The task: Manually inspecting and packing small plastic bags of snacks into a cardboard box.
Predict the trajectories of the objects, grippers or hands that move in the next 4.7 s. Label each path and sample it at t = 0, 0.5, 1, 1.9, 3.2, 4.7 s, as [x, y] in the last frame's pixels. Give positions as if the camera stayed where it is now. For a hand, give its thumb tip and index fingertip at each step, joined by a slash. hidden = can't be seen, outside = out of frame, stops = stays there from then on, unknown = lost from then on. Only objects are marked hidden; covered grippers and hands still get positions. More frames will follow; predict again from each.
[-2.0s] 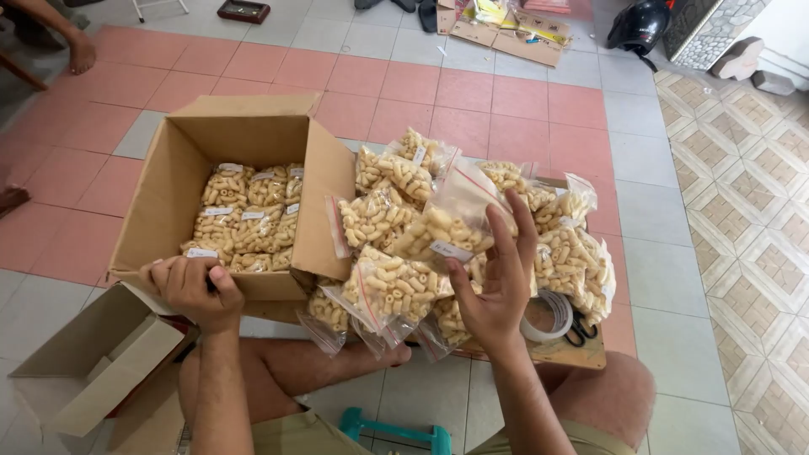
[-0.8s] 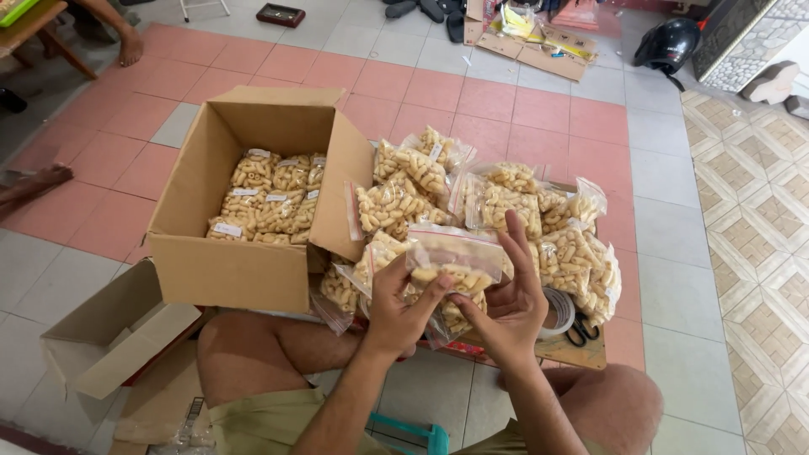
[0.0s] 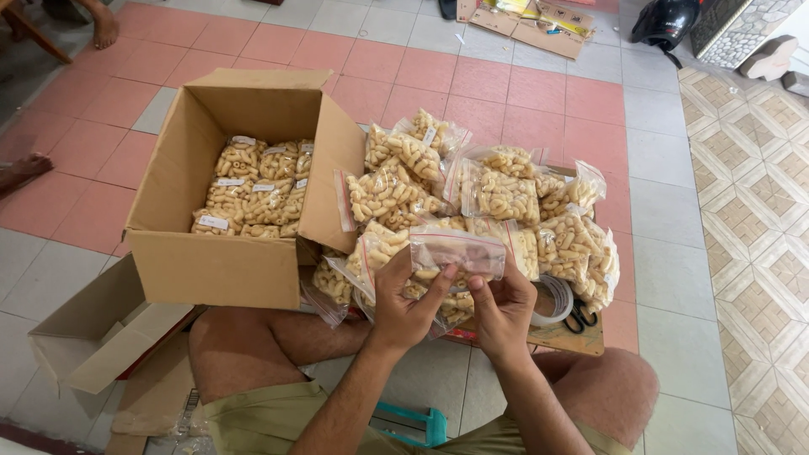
clear zip bag of snacks: [456, 262] [471, 259] [469, 257] [463, 279] [426, 307] [446, 280]
left hand: [455, 262]/[452, 247] [441, 273]/[444, 272] [435, 265]/[441, 266] [432, 284]/[442, 293] [393, 282]/[394, 314] [428, 278]/[418, 240]
right hand: [470, 271]/[470, 257] [491, 274]/[487, 277] [480, 286]/[481, 263] [487, 286]/[480, 304] [454, 300]/[451, 318] [441, 305]/[500, 246]

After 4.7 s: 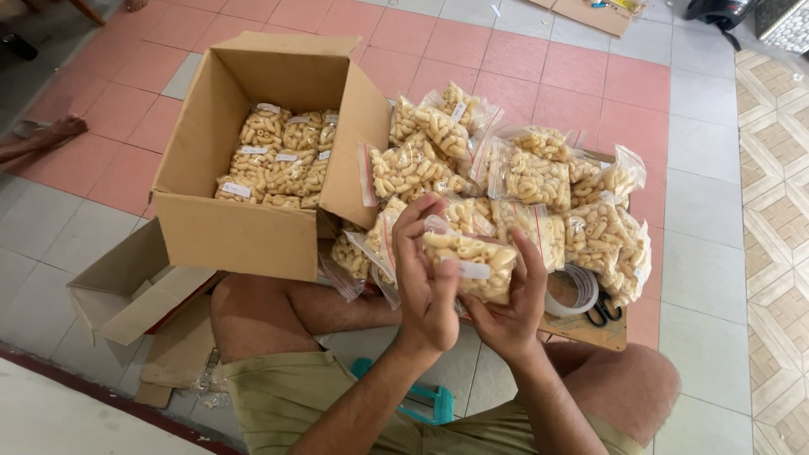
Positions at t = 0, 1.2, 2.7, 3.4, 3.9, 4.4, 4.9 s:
clear zip bag of snacks: [470, 264] [355, 179] [343, 124] [340, 126] [331, 125] stops
clear zip bag of snacks: [441, 133] [441, 133] [441, 133] [441, 133] [442, 122] [450, 117] [511, 177]
left hand: [453, 261]/[444, 221] [369, 207]/[338, 185] [337, 129]/[324, 120] [320, 126]/[317, 119] [308, 118]/[308, 120] [311, 117]/[307, 118] [308, 113]/[304, 113]
right hand: [461, 290]/[530, 233] [460, 260]/[482, 225] [372, 355]/[364, 355] [445, 397]/[429, 392] [401, 145]/[394, 123] [430, 110]/[425, 87] [478, 179]/[512, 133]

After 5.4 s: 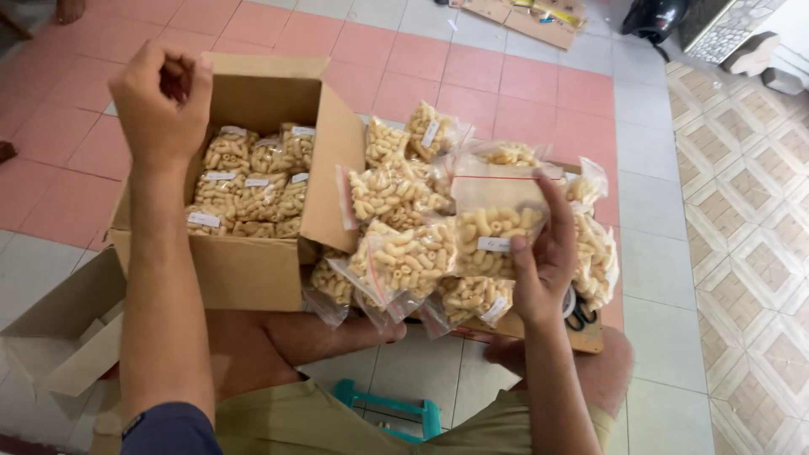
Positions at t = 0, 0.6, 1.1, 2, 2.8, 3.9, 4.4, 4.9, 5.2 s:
clear zip bag of snacks: [497, 225] [476, 234] [470, 234] [448, 243] [440, 278] [484, 248] [472, 244] [410, 233] [282, 231]
left hand: [201, 56]/[198, 71] [476, 233]/[479, 221] [452, 236]/[453, 226] [431, 248]/[429, 258] [405, 246]/[408, 277] [483, 278]/[465, 213] [474, 275]/[452, 210] [393, 267]/[382, 230] [283, 259]/[242, 226]
right hand: [520, 238]/[546, 186] [502, 259]/[533, 204] [481, 260]/[479, 236] [438, 290]/[467, 248] [433, 312]/[448, 299] [467, 261]/[538, 222] [462, 256]/[533, 223] [421, 264]/[469, 220] [413, 264]/[437, 226]

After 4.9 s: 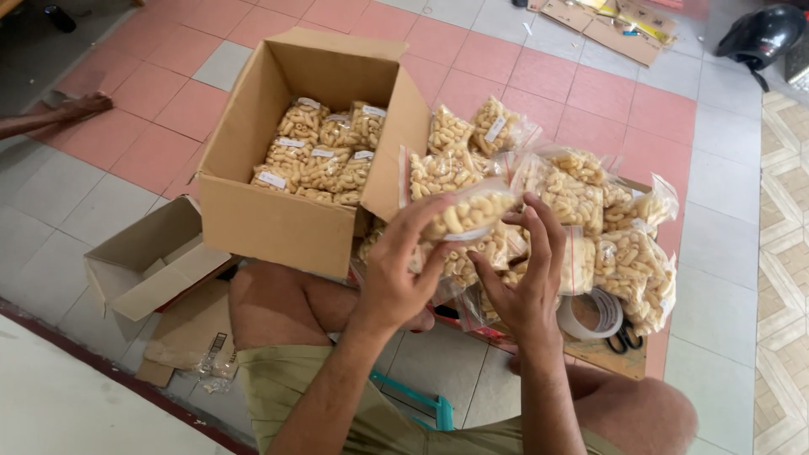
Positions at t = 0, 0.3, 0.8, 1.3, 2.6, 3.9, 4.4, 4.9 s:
clear zip bag of snacks: [468, 212] [349, 190] [390, 236] [331, 115] [348, 169] stops
left hand: [446, 243]/[444, 203] [346, 217]/[316, 178] [373, 248]/[368, 204] [290, 165]/[289, 179] [283, 179]/[292, 183] [284, 179]/[291, 184] stops
right hand: [473, 245]/[533, 205] [463, 245]/[496, 209] [405, 249]/[397, 219] [350, 121]/[331, 89] [365, 123]/[343, 95] [374, 131]/[354, 114] [359, 120]/[327, 116] [349, 165]/[338, 155]

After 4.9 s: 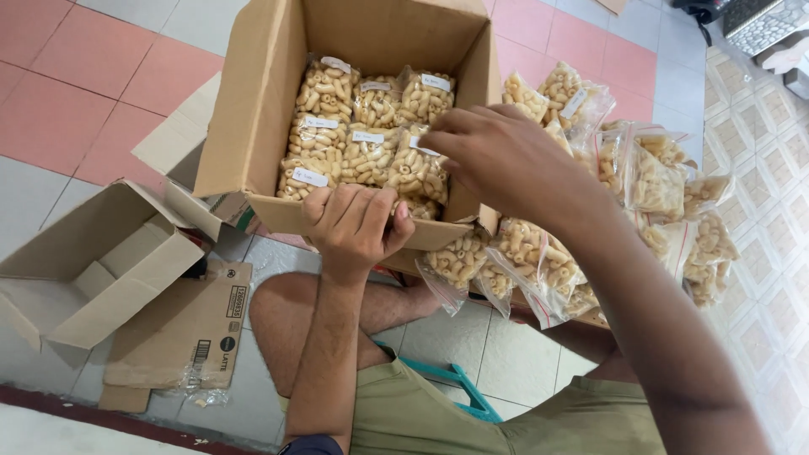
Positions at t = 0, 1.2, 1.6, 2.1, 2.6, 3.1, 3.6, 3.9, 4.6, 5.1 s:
clear zip bag of snacks: [655, 185] [671, 191] [699, 192] [709, 265] [698, 272] [665, 260] [678, 264] [711, 287] [699, 290] [684, 293]
left hand: [404, 206]/[393, 199] [403, 212]/[392, 203] [397, 213]/[384, 205] [514, 229]/[501, 224] [719, 267]/[719, 262] [688, 263]/[687, 232] [697, 269]/[698, 249] [765, 284]/[757, 271] [749, 293]/[738, 293] [729, 297]/[700, 312]
right hand: [448, 168]/[428, 153] [651, 260]/[618, 221] [717, 238]/[738, 199] [767, 284]/outside [751, 301]/[757, 294] [702, 294]/[718, 279] [723, 298]/[751, 268] outside/[802, 254] [757, 294]/[737, 293] [748, 292]/[728, 286]

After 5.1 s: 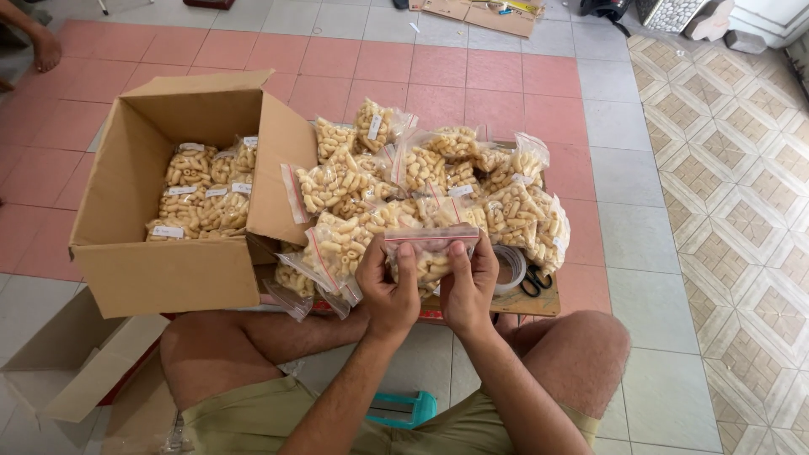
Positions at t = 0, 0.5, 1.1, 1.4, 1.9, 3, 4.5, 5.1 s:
clear zip bag of snacks: [430, 255] [431, 253] [426, 268] [419, 276] [401, 282] [444, 256] [430, 241] [437, 240]
left hand: [404, 245]/[408, 264] [405, 246]/[409, 253] [401, 255]/[399, 288] [380, 245]/[399, 273] [372, 227]/[371, 261] [430, 274]/[404, 209] [435, 266]/[413, 213] [438, 273]/[421, 219]
right hand: [462, 241]/[453, 240] [455, 244]/[442, 250] [452, 243]/[456, 250] [450, 249]/[427, 262] [380, 325]/[408, 261] [441, 302]/[469, 228] [421, 263]/[468, 217] [430, 269]/[478, 220]

